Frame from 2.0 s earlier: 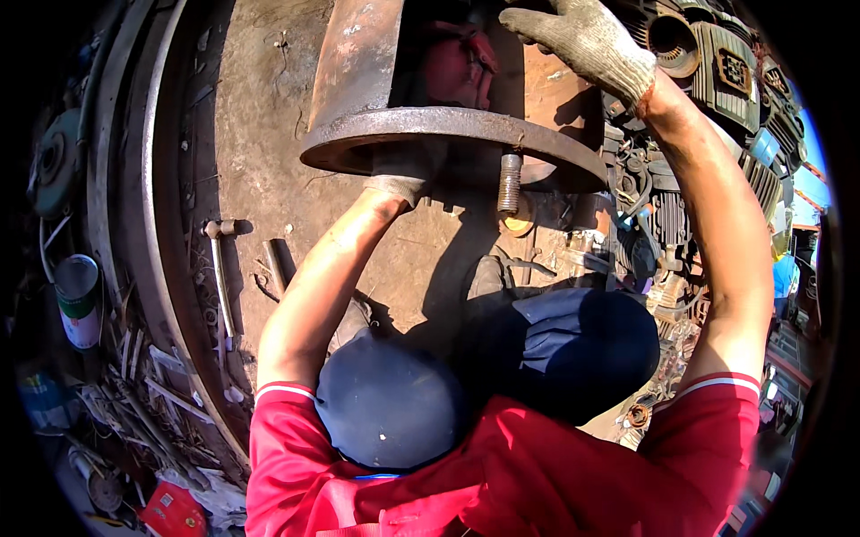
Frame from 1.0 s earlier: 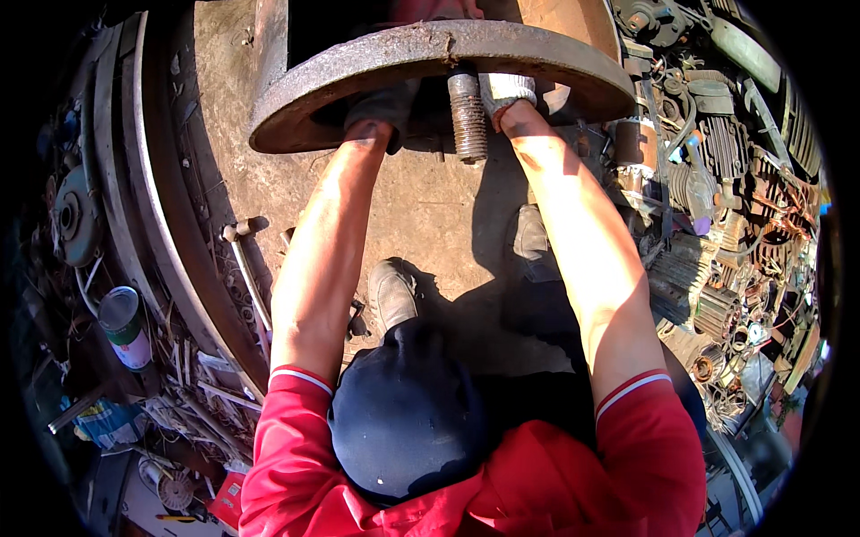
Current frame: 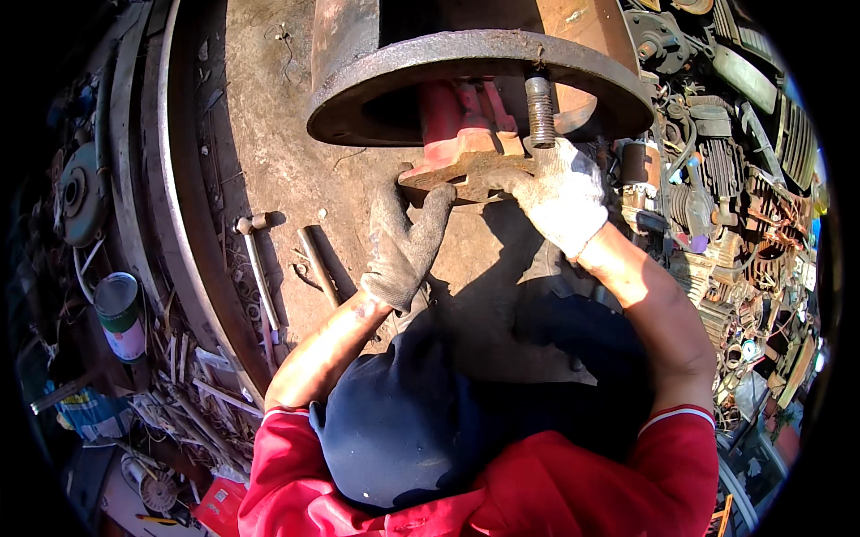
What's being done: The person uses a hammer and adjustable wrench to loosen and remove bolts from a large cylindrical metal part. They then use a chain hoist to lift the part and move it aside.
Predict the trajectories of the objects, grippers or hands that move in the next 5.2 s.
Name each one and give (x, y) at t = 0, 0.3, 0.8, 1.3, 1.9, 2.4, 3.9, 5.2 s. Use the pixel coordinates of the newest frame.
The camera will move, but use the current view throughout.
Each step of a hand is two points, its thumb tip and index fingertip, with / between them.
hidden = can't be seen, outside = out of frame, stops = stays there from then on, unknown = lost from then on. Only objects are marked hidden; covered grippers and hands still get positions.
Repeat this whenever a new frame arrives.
red hydraulic bottle jack: (457, 97) (466, 140) (449, 169) (459, 192) (460, 224) (606, 252) (655, 219) (655, 219)
large rusty cylindrical metal housing: (473, 20) (473, 20) (473, 20) (473, 20) (473, 20) (473, 20) (464, 8) outside
left hand: (445, 192)/(417, 173) (440, 246)/(415, 210) (396, 234)/(377, 200) (420, 188)/(425, 176) (473, 212)/(475, 199) (571, 232)/(575, 223) (499, 33)/(491, 39) unknown
right hand: (497, 175)/(521, 163) (500, 249)/(515, 235) (483, 153)/(501, 123) (469, 98)/(498, 77) (479, 238)/(510, 167) (633, 319)/(656, 260) outside outside

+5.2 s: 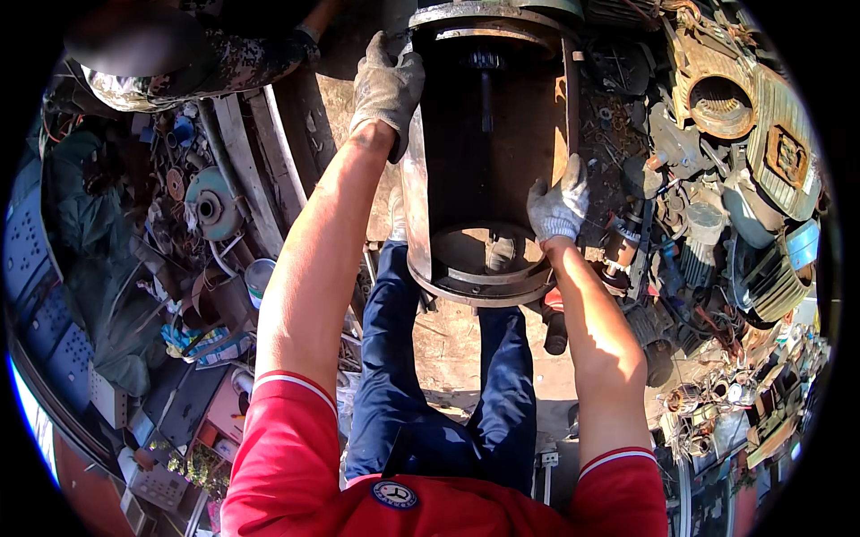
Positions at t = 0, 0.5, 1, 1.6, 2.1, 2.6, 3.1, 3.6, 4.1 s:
large rusty cylindrical metal housing: (490, 154) (488, 161) (495, 154) (485, 143) (487, 136) (485, 147) (481, 146) (496, 145) (529, 140)
large silver adjustable wrench: hidden hidden hidden hidden hidden hidden outside outside (462, 71)
left hand: (418, 55)/(388, 37) (401, 125)/(404, 118) (424, 188)/(428, 173) (429, 102)/(412, 60) outside outside outside outside (395, 65)/(352, 21)
right hand: (546, 180)/(579, 155) (552, 179)/(588, 160) (551, 180)/(587, 159) (551, 186)/(584, 164) (552, 182)/(585, 159) (547, 188)/(580, 167) (547, 185)/(581, 164) (559, 175)/(593, 154) (509, 187)/(552, 147)

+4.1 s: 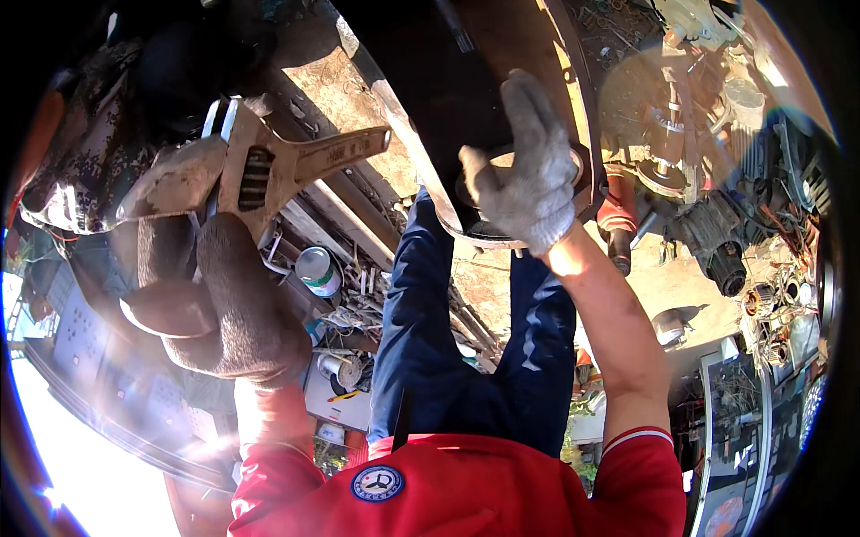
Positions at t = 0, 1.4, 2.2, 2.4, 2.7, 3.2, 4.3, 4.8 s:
large rusty cylindrical metal housing: (481, 87) (478, 90) (461, 79) stops
large silver adjustable wrench: (262, 168) (468, 202) (461, 199) (474, 203) (473, 187) (479, 181) (461, 208) (465, 214)
left hand: (217, 201)/(171, 169) (414, 169)/(399, 152) (412, 151)/(448, 166) (438, 149)/(464, 156) (420, 136)/(448, 140) (419, 135)/(446, 133) (408, 144)/(435, 133) (414, 146)/(440, 130)
right hand: (483, 149)/(509, 87) (448, 167)/(448, 183) (435, 142)/(453, 179) (457, 143)/(465, 182) (449, 133)/(461, 168) (448, 131)/(454, 158) (428, 144)/(437, 174) (443, 156)/(447, 182)

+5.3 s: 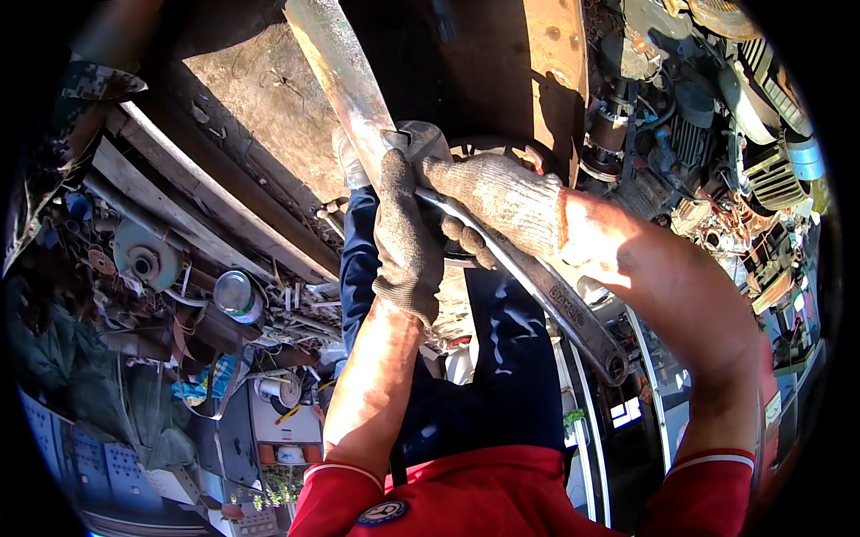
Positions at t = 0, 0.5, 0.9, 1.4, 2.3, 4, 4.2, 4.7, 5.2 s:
large rusty cylindrical metal housing: (457, 81) (450, 85) (477, 84) (473, 90) (462, 82) (462, 82) (462, 82) (450, 81) (448, 77)
large silver adjustable wrench: (500, 248) (493, 252) (509, 259) (499, 271) (507, 281) (509, 274) (509, 274) (497, 249) (494, 237)
left hand: (420, 172)/(421, 143) (537, 278)/(534, 233) (537, 243)/(543, 213) (534, 241)/(539, 212) (480, 238)/(491, 229) (461, 197)/(486, 184) (454, 243)/(482, 235) (582, 283)/(603, 273) (576, 266)/(583, 276)
right hand: (431, 157)/(437, 200) (543, 330)/(510, 314) (566, 355)/(552, 361) (552, 363)/(515, 341) (569, 373)/(540, 354) (569, 363)/(554, 362) (563, 365)/(543, 355) (561, 358)/(565, 344) (553, 355)/(561, 319)

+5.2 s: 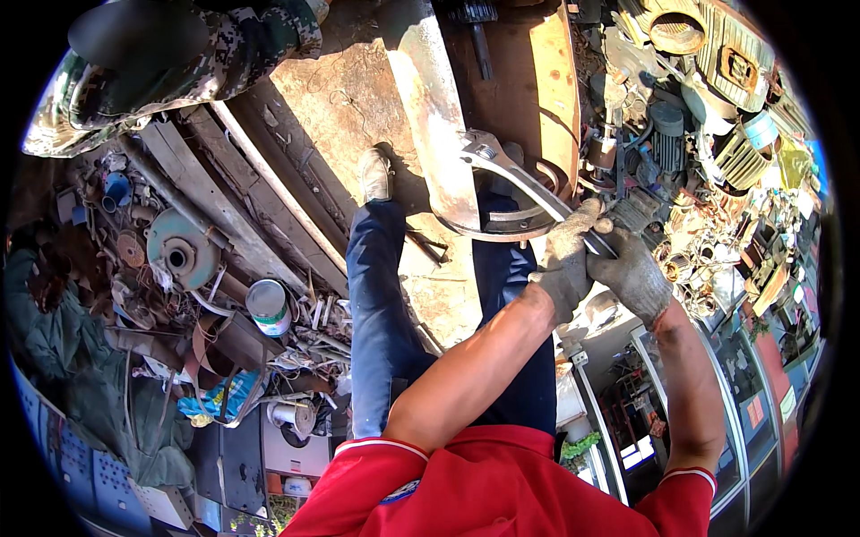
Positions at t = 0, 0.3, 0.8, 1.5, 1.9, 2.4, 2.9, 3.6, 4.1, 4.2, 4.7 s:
large silver adjustable wrench: (537, 191) (528, 198) (526, 207) (532, 238) (526, 213) (523, 213) (534, 202) (540, 188) (546, 194) (535, 197) (556, 206)
left hand: (592, 205)/(598, 211) (586, 209)/(591, 216) (576, 217)/(584, 225) (556, 226)/(563, 235) (546, 201)/(551, 210) (535, 196)/(545, 207) (539, 180)/(553, 188) (548, 167)/(562, 173) (584, 185)/(598, 201) (577, 189)/(586, 201) (554, 177)/(572, 189)
right hand: (591, 262)/(589, 247) (583, 267)/(585, 251) (571, 274)/(578, 257) (578, 317)/(578, 300) (573, 292)/(572, 274) (566, 290)/(565, 276) (585, 279)/(584, 257) (609, 264)/(605, 245) (598, 260)/(598, 244) (590, 263)/(597, 249) (607, 278)/(607, 261)

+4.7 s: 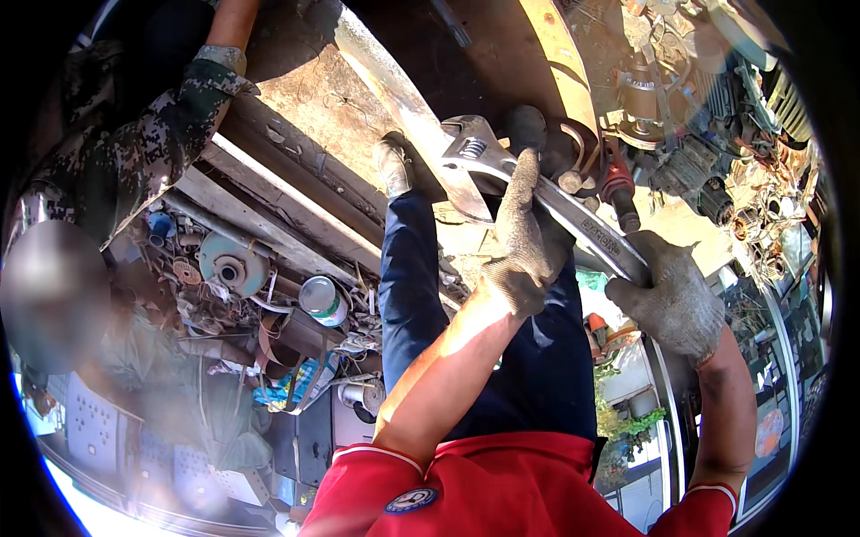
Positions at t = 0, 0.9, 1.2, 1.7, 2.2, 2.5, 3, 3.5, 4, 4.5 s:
large rusty cylindrical metal housing: (481, 81) (513, 78) (506, 76) (503, 72) (469, 87) (480, 88) (468, 83) (457, 86) (452, 85) (446, 88)
large silver adjustable wrench: (544, 195) (528, 215) (512, 214) (515, 215) (493, 208) (517, 208) (525, 202) (525, 206) (514, 211) (500, 206)
left hand: (534, 159)/(568, 166) (539, 188)/(550, 198) (516, 183)/(529, 193) (528, 201)/(551, 208) (526, 199)/(542, 215) (541, 188)/(561, 202) (543, 175)/(567, 189) (543, 171)/(571, 187) (543, 189)/(571, 209) (547, 203)/(561, 217)
right hand: (617, 288)/(624, 259) (579, 312)/(577, 286) (558, 308)/(558, 281) (567, 291)/(553, 301) (539, 293)/(538, 294) (569, 292)/(570, 301) (582, 290)/(586, 293) (588, 289)/(583, 293) (566, 294)/(572, 291) (546, 302)/(554, 309)

